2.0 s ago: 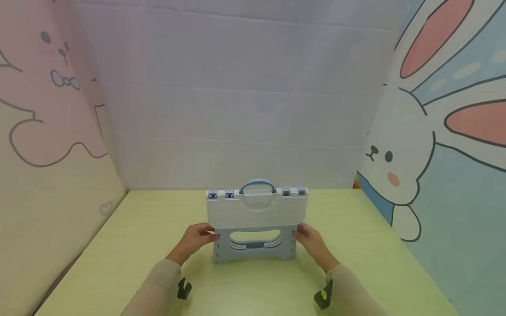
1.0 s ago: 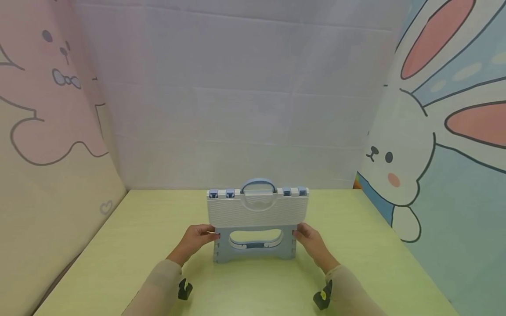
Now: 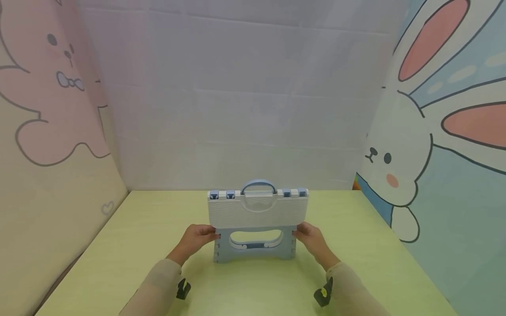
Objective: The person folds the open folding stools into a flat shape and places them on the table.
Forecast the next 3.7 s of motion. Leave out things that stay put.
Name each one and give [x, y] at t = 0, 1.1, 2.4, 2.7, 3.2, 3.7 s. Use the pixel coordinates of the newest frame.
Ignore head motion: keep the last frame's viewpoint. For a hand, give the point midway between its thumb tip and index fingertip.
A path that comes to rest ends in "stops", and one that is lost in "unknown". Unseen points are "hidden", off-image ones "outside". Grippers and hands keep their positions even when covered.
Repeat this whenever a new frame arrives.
blue and white folding stool: [256, 227] [255, 231] [256, 240] [255, 242] [256, 248] hidden
left hand: [218, 233] [217, 233] [218, 243] [218, 244] [219, 248] unknown
right hand: [291, 229] [291, 232] [290, 241] [289, 242] [290, 248] unknown

